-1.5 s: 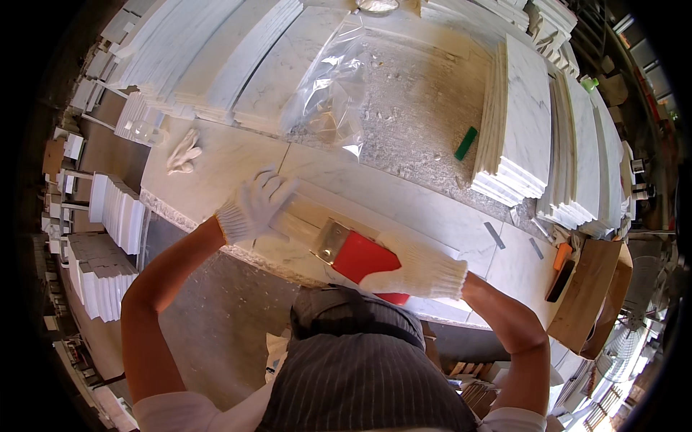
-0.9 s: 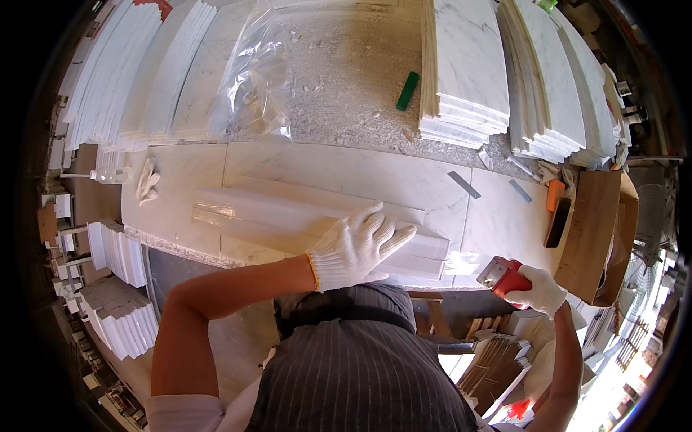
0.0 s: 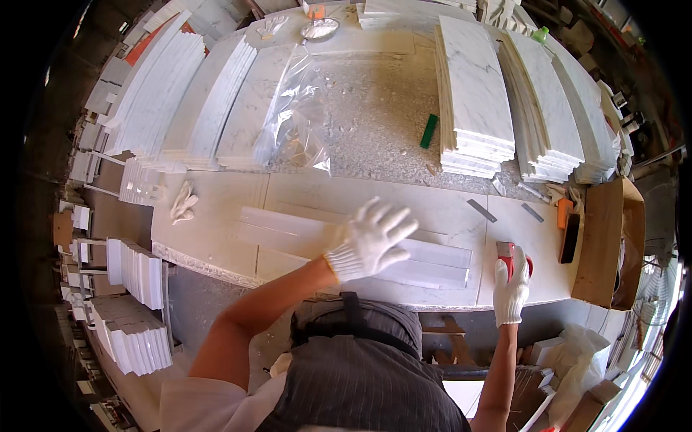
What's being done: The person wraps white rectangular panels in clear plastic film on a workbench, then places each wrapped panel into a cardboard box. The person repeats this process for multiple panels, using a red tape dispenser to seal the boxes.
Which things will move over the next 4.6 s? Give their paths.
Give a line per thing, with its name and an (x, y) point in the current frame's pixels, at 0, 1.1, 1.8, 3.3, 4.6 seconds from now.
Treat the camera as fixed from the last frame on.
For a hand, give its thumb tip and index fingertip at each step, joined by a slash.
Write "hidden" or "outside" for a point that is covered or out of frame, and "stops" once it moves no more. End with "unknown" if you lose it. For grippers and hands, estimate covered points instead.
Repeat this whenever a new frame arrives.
long white cardboard box: (348, 246) (339, 226) (344, 235) (340, 252) (337, 255)
left hand: (410, 251)/(413, 220) (281, 198)/(289, 213) (291, 218)/(296, 230) (247, 248)/(243, 228) (296, 241)/(292, 208)

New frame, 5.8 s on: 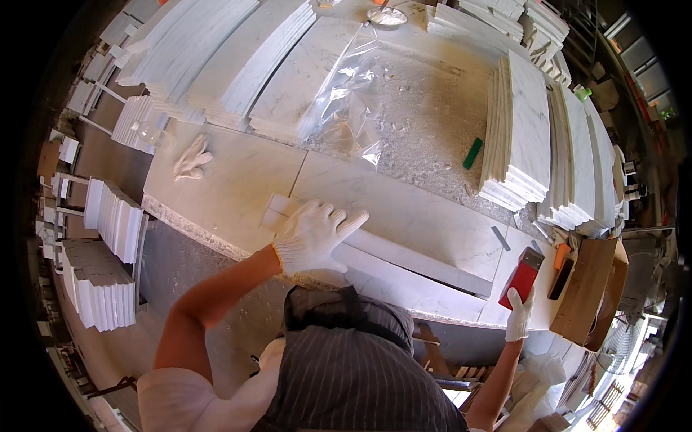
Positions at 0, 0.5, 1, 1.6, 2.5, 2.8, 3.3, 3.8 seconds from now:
red tape dispenser: (522, 279) (392, 262) (387, 275) (373, 266) (366, 258) (364, 256) (465, 301) (507, 311)
long white cardboard box: (378, 262) (365, 257) (350, 240) (350, 240) (350, 240) (345, 231) (400, 264) (421, 270)
left hand: (343, 268)/(360, 211) (344, 267)/(358, 215) (361, 250)/(374, 258) (232, 185)/(240, 191) (284, 236)/(281, 207) (286, 245)/(302, 184) (391, 275)/(406, 240) (483, 308)/(498, 293)
right hand: (512, 288)/(524, 276) (393, 292)/(392, 266) (393, 309)/(390, 284) (383, 294)/(390, 277) (372, 285)/(378, 257) (369, 280)/(374, 254) (476, 317)/(474, 302) (512, 323)/(512, 314)

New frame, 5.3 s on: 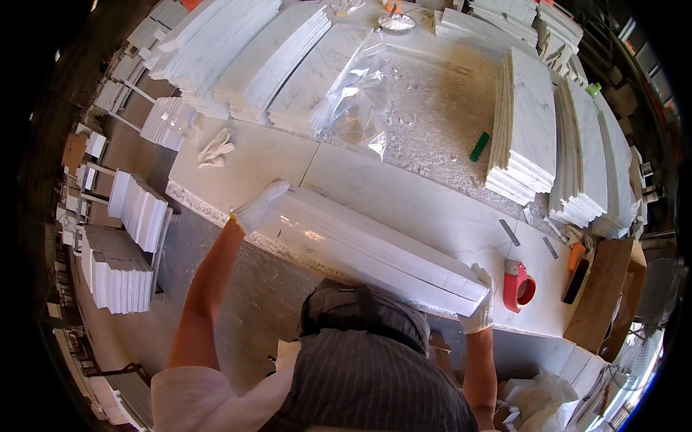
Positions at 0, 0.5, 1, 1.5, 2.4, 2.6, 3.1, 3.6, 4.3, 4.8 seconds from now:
long white cardboard box: (373, 251) (361, 257) (350, 260) (307, 267) (140, 254) (118, 230) (109, 193) (106, 160) (109, 126) (114, 116)
left hand: (284, 184)/(295, 190) (292, 208)/(305, 216) (311, 207)/(316, 216) (266, 240)/(272, 239) (141, 286)/(151, 284) (121, 267)/(131, 265) (109, 227)/(117, 228) (103, 183)/(108, 184) (105, 150)/(110, 151) (111, 134)/(115, 135)
right hand: (484, 270)/(468, 264) (473, 290)/(456, 282) (439, 253)/(429, 254) (371, 216)/(371, 220) (168, 204)/(176, 202) (149, 187)/(156, 188) (133, 155)/(139, 156) (129, 130)/(135, 132) (129, 101)/(133, 103) (132, 98)/(136, 101)

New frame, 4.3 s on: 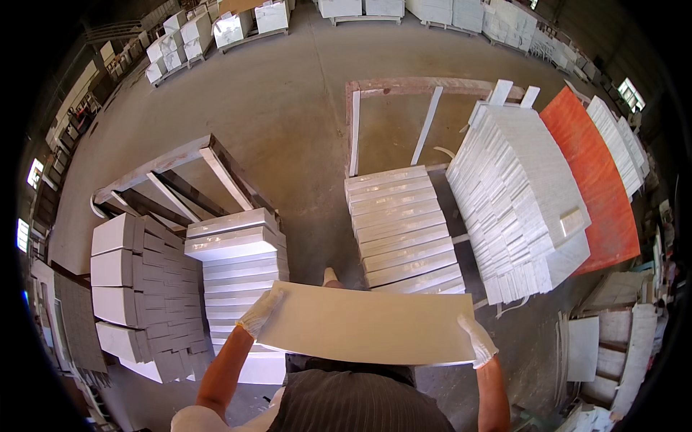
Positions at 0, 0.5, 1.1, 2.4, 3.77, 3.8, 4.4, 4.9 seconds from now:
long white cardboard box: (368, 324) (367, 214) (379, 190) (391, 167) stops
left hand: (281, 290)/(290, 294) (311, 168)/(318, 184) (319, 170)/(325, 187) (330, 180)/(341, 184) (325, 174)/(339, 184) (325, 174)/(339, 184) (327, 172)/(329, 192) (323, 183)/(315, 197)
right hand: (460, 317)/(452, 311) (442, 222)/(436, 227) (429, 186)/(429, 203) (422, 162)/(429, 174) (406, 172)/(412, 184) (408, 174)/(411, 186) (410, 165)/(411, 173) (398, 69)/(409, 71)

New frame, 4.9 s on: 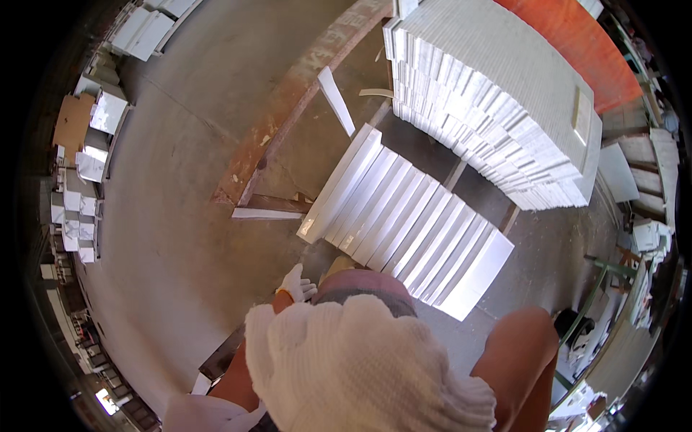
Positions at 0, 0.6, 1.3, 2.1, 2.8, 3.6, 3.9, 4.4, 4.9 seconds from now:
left hand: (299, 266)/(304, 277) (323, 258)/(320, 261) (461, 303)/(448, 294) (552, 370)/(548, 370) (546, 419)/(545, 416) (560, 417)/(557, 416) (569, 419)/(569, 416) (603, 389)/(607, 385) (607, 378)/(610, 375)
right hand: (279, 370)/(286, 325) outside outside (485, 428)/(483, 423) outside (536, 431)/(535, 429) (569, 419)/(568, 415) (588, 407)/(587, 402) (607, 382)/(606, 375)

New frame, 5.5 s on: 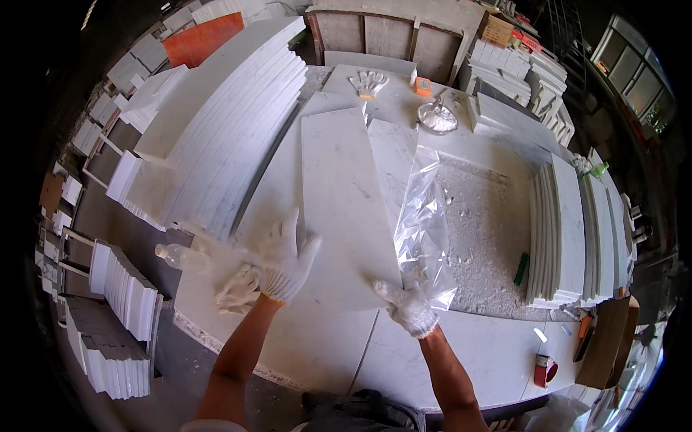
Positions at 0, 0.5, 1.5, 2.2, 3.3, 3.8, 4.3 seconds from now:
white marble panel: (346, 211) (429, 369) (441, 363) (431, 356) stops
clear plastic film: (426, 229) (426, 229) (426, 229) (429, 240) (433, 309) (421, 356) (392, 301)
left hand: (314, 239)/(294, 213) (375, 332)/(386, 332) (413, 357)/(401, 351) (442, 300)/(437, 302) (343, 306)/(342, 307) (343, 338)/(341, 339) (195, 334)/(197, 334)
right hand: (374, 285)/(372, 266) (488, 413)/(475, 403) (512, 348)/(517, 344) (465, 358)/(463, 353) (520, 319)/(512, 329) (460, 360)/(489, 328) (473, 302)/(474, 297)

